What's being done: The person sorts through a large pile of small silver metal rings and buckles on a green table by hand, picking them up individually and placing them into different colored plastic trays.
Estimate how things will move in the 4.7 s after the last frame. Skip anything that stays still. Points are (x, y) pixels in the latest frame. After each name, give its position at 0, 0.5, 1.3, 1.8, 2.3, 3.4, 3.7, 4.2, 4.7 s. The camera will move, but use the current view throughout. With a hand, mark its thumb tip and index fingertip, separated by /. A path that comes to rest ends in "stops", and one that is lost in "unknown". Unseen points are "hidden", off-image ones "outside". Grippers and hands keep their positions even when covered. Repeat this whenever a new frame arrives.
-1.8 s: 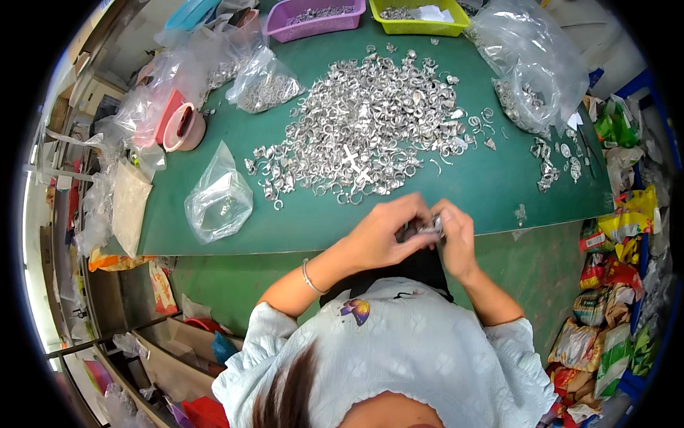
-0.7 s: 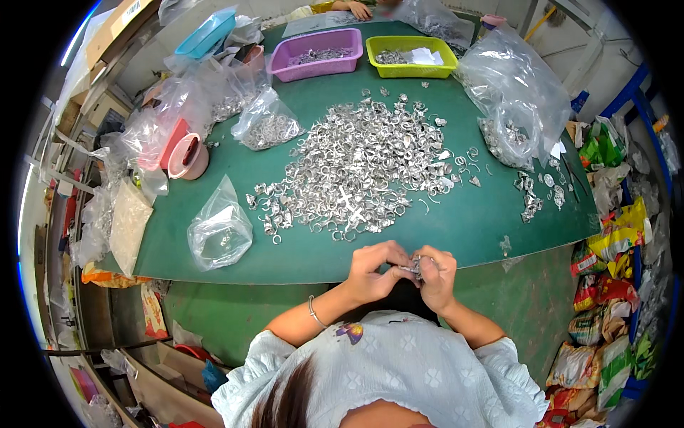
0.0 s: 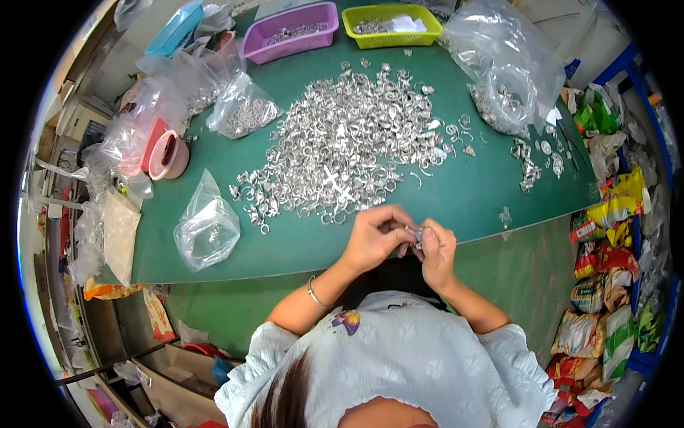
bunch of silver rings: (418, 236) (480, 168) (459, 153) (466, 118) (469, 126) (447, 126) (418, 97) (385, 26) hidden
left hand: (411, 235)/(410, 231) (395, 217)/(394, 194) (381, 219)/(393, 206) (382, 224)/(392, 209) (381, 221)/(392, 210) (387, 223)/(395, 210) (386, 170)/(391, 159) (376, 174)/(379, 161) (382, 182)/(387, 166)
right hand: (422, 228)/(420, 245) (471, 165)/(478, 167) (455, 158)/(459, 151) (461, 123)/(463, 119) (465, 131)/(467, 127) (452, 121)/(447, 116) (419, 96)/(414, 87) (376, 27)/(379, 21) (395, 1)/outside

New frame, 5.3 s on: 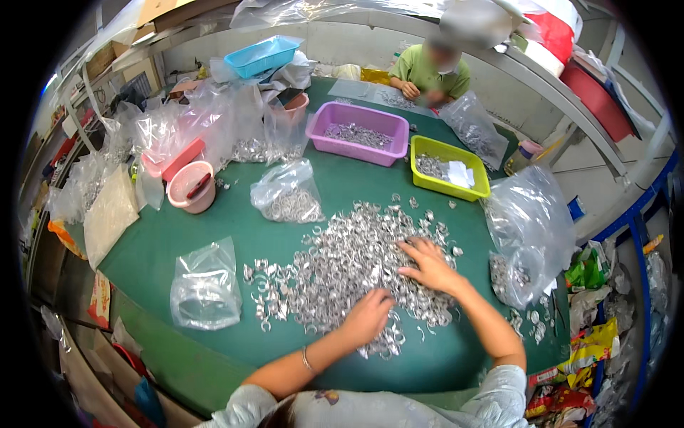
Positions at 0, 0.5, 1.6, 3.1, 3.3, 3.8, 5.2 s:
bunch of silver rings: hidden hidden hidden (329, 286) (320, 286) (320, 305) (332, 330)
left hand: (384, 315)/(393, 304) (364, 311)/(373, 304) (376, 313)/(387, 300) (336, 287)/(334, 279) (322, 283)/(330, 280) (322, 298)/(327, 288) (331, 325)/(337, 314)
right hand: (401, 271)/(401, 244) (410, 312)/(411, 291) (416, 290)/(418, 281) (370, 288)/(368, 271) (371, 285)/(371, 268) (358, 286)/(359, 271) (340, 289)/(345, 283)

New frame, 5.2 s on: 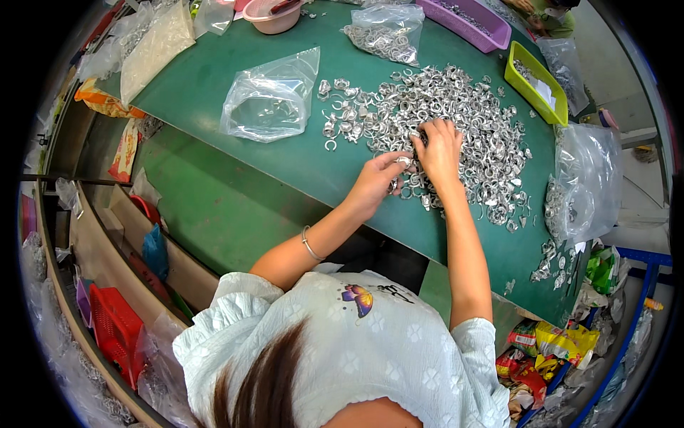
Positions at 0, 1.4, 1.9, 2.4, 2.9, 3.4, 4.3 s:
bunch of silver rings: (400, 171) (398, 170) (411, 175) (412, 178) (408, 172) hidden hidden
left hand: (403, 164)/(410, 156) (401, 166)/(407, 160) (415, 172)/(422, 163) (417, 174)/(423, 166) (415, 171)/(421, 160) (465, 196)/(479, 174) (432, 181)/(442, 159)
right hand: (418, 134)/(425, 130) (457, 134)/(467, 126) (471, 151)/(476, 149) (465, 136)/(469, 132) (482, 135)/(479, 132) (498, 181)/(492, 176) (501, 213)/(505, 207)

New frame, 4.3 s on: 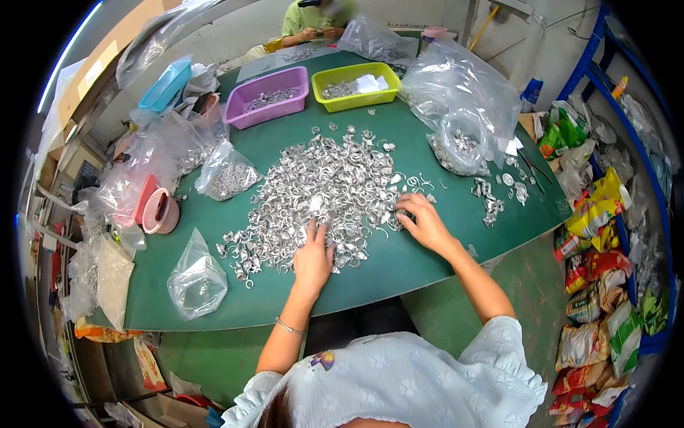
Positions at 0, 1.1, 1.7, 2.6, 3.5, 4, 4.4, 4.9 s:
thin black metal tool: (533, 169) (533, 169) (533, 169) (533, 169) (497, 102) (468, 64) (348, 55) (330, 77)
left hand: (333, 247)/(324, 226) (331, 256)/(332, 248) (317, 224)/(313, 211) (314, 220)/(312, 213) (318, 219)/(315, 216) (320, 219)/(318, 215) (321, 224)/(320, 218) (324, 226)/(321, 219)
right hand: (401, 216)/(400, 208) (373, 245)/(367, 224) (342, 199)/(339, 179) (536, 176)/(548, 168) (548, 167)/(550, 167) (486, 73)/(483, 65) (355, 57)/(353, 53) (343, 79)/(339, 77)

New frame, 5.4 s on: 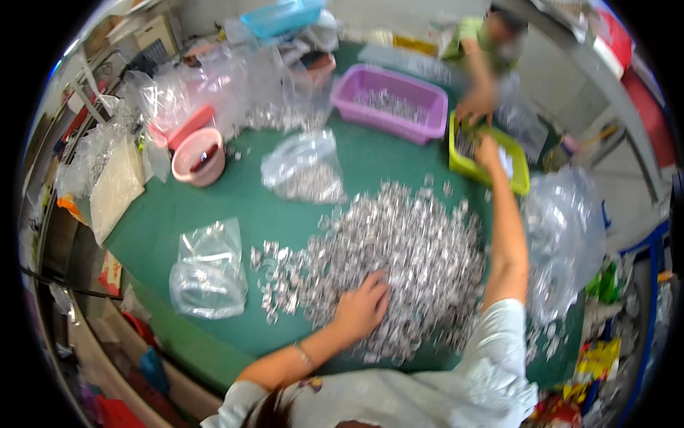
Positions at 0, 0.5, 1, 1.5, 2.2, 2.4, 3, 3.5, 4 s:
bunch of silver rings: hidden hidden (361, 306) (367, 292) (375, 272) (391, 287) (392, 297) (391, 308) (408, 330)
left hand: (383, 298)/(386, 289) (377, 286)/(379, 281) (365, 293)/(375, 285) (392, 272)/(389, 260) (384, 273)/(386, 269) (392, 286)/(393, 280) (401, 301)/(406, 288) (388, 285)/(414, 287) (406, 319)/(418, 313)
right hand: (474, 142)/(474, 132) (424, 288)/(426, 270) (441, 249)/(439, 243) (409, 269)/(405, 258) (429, 285)/(420, 283) (406, 294)/(405, 289) (452, 272)/(452, 267) (442, 290)/(435, 290) (420, 339)/(428, 322)

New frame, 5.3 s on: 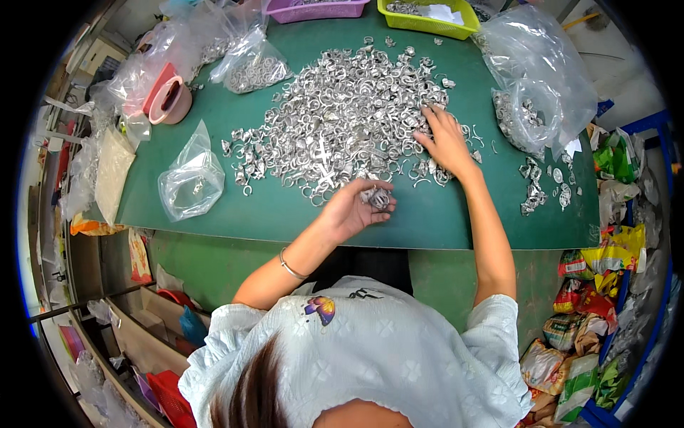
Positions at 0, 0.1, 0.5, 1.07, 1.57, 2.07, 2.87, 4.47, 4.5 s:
bunch of silver rings: (377, 199) (376, 211) (399, 225) (401, 223) (404, 222) (406, 223) hidden (410, 220) (411, 220)
bunch of silver rings: hidden hidden (449, 151) (446, 129) (459, 123) (458, 125) (468, 130) (456, 99) (462, 97)
left hand: (371, 186)/(388, 188) (377, 199)/(392, 203) (408, 209)/(415, 217) (416, 218)/(422, 212) stops
right hand: (419, 131)/(424, 109) (423, 145)/(425, 124) (449, 151)/(447, 139) (438, 130)/(444, 125) (451, 124)/(454, 119) (454, 126)/(458, 114) (458, 127)/(463, 126) (451, 84)/(445, 88) (455, 80)/(448, 83)

